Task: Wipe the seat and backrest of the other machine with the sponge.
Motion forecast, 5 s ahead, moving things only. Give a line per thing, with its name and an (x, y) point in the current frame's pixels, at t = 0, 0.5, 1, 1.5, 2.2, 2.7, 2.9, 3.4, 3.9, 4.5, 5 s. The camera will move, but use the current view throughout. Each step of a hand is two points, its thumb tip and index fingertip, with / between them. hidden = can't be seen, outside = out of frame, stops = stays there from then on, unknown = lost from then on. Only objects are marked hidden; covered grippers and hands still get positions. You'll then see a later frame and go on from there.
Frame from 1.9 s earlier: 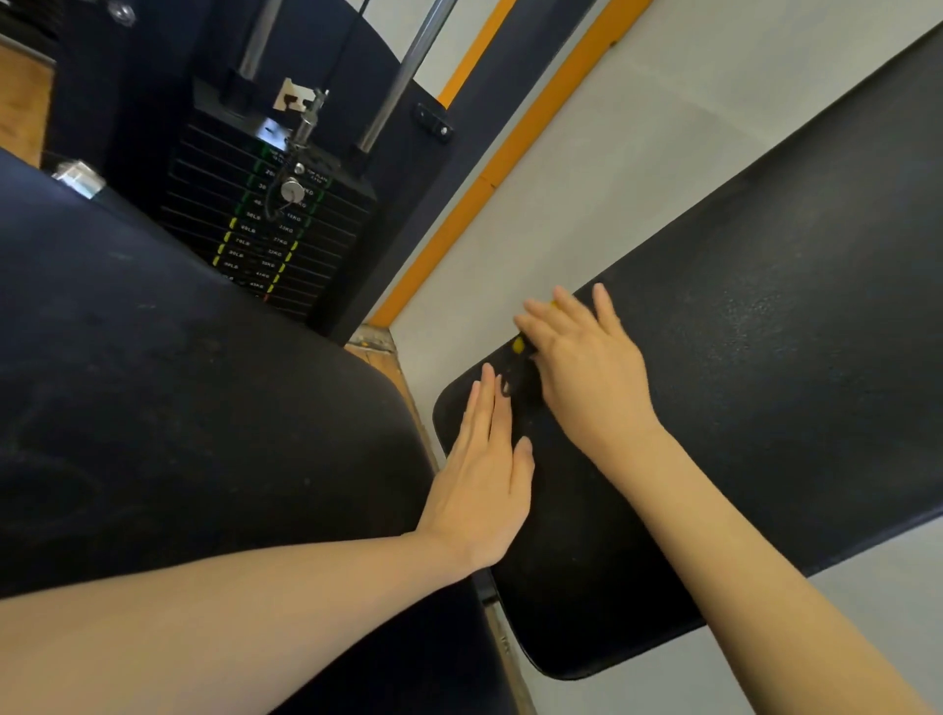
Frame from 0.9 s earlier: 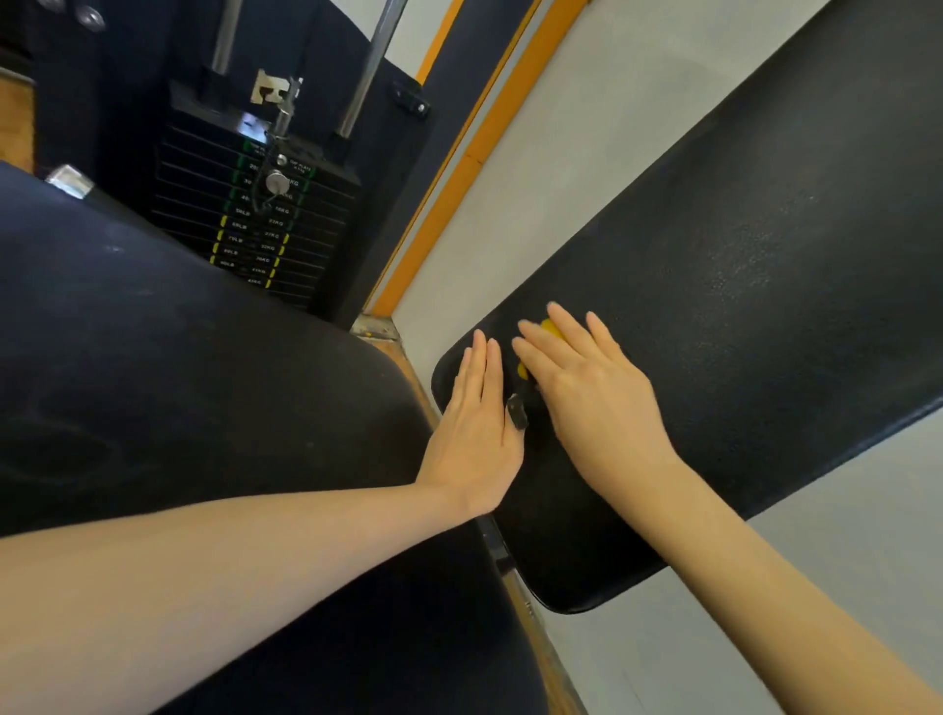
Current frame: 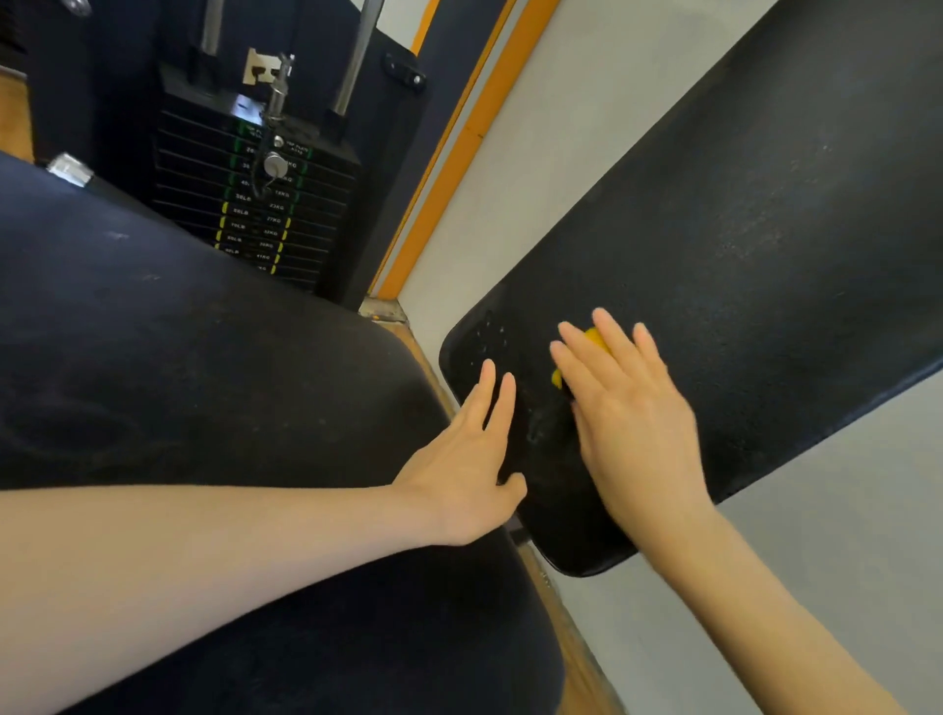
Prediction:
yellow sponge with black trim: (582, 363) (623, 363) (595, 444) (589, 459) (543, 360) (536, 349) (493, 318) (475, 306) (486, 305) (449, 373) (447, 363)
left hand: (526, 471)/(509, 366) (521, 474)/(511, 365) (511, 478)/(510, 368) (511, 480)/(512, 368) (503, 461)/(502, 355) (447, 440)/(452, 360) (449, 442)/(456, 363) (448, 442)/(449, 375) (447, 444)/(444, 387) (449, 442)/(438, 388) (448, 444)/(435, 383)
right hand: (584, 423)/(563, 356) (633, 402)/(612, 344) (601, 482)/(584, 426) (589, 491)/(571, 436) (557, 411)/(531, 350) (553, 397)/(518, 339) (504, 342)/(467, 288) (466, 306)/(439, 284) (480, 309)/(448, 292) (448, 395)/(424, 363) (442, 388)/(410, 331)

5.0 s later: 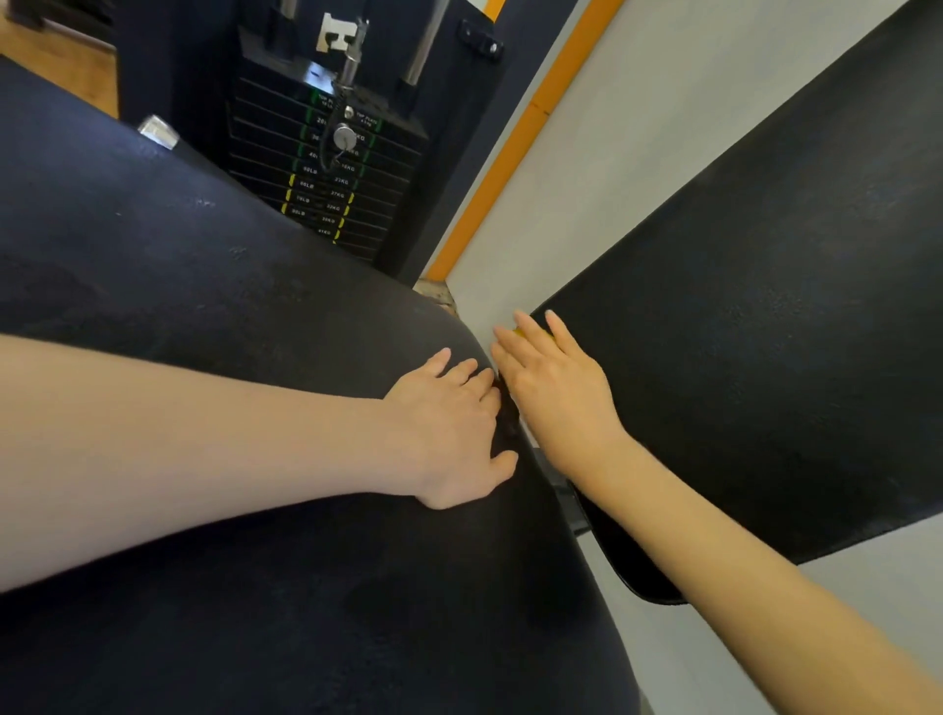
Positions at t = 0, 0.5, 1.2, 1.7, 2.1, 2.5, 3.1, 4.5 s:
yellow sponge with black trim: (520, 357) (586, 376) (573, 454) (563, 443) (627, 496) (618, 530) (715, 527) outside
left hand: (522, 445)/(506, 376) (520, 443)/(511, 378) (519, 442)/(508, 382) (519, 444)/(510, 385) (515, 445)/(508, 387) (516, 445)/(510, 387) (522, 450)/(537, 378) outside
right hand: (513, 383)/(483, 319) (598, 427)/(564, 362) (598, 514)/(557, 441) (579, 501)/(539, 431) (633, 535)/(602, 475) (617, 567)/(577, 513) (704, 563)/(700, 495) unknown

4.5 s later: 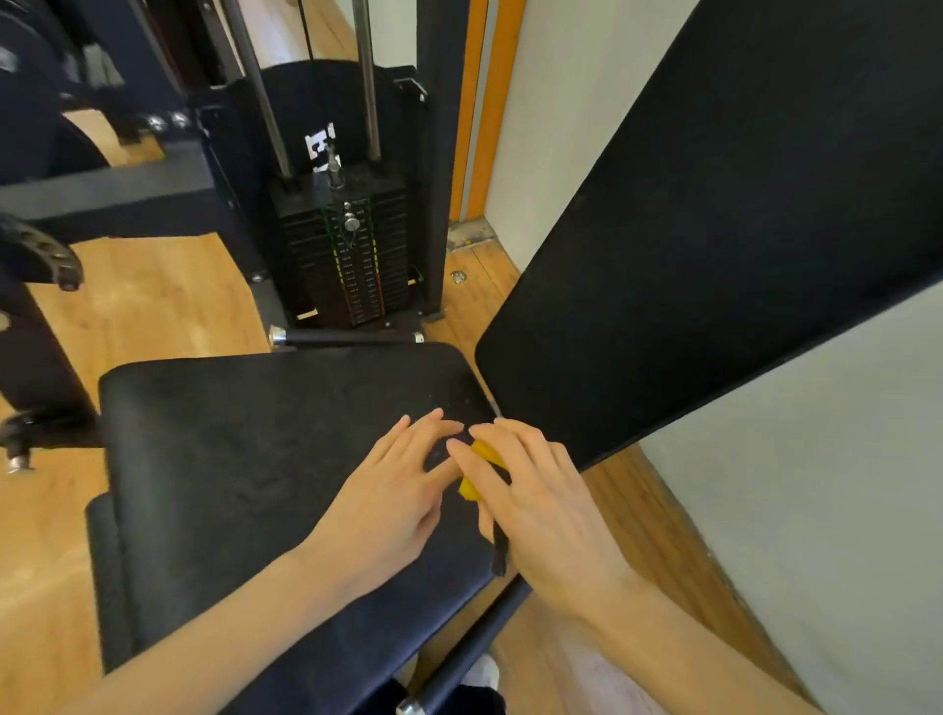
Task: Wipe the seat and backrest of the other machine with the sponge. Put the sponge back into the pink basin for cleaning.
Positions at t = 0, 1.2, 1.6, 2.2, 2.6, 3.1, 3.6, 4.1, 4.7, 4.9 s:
yellow sponge with black trim: (483, 469) (237, 703) outside outside outside hidden hidden hidden hidden hidden
left hand: (433, 499)/(470, 459) outside/(54, 629) outside outside outside unknown
right hand: (491, 536)/(460, 452) outside/(197, 631) outside outside outside unknown

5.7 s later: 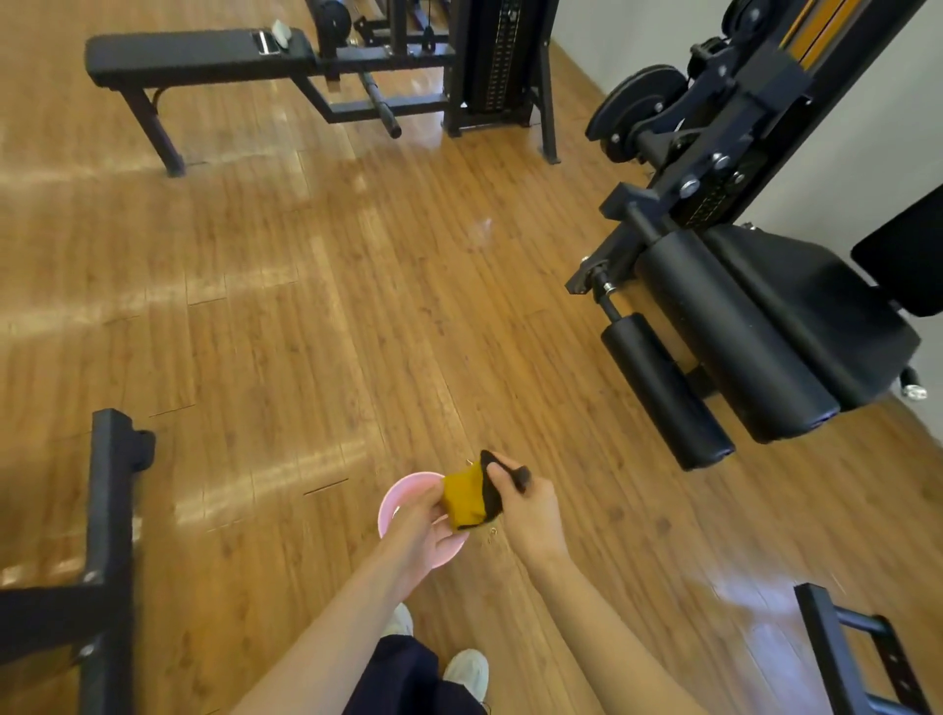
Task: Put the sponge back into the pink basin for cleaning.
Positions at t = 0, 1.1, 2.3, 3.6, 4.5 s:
yellow sponge with black trim: (473, 494) (471, 493) (466, 506) (453, 521) (465, 514)
left hand: (448, 491)/(453, 493) (420, 481)/(442, 490) (431, 506)/(439, 496) (435, 529)/(441, 509) (431, 479)/(435, 472)
right hand: (490, 468)/(481, 470) (512, 491)/(503, 479) (492, 510)/(499, 505) (471, 524)/(474, 517) (486, 505)/(486, 510)

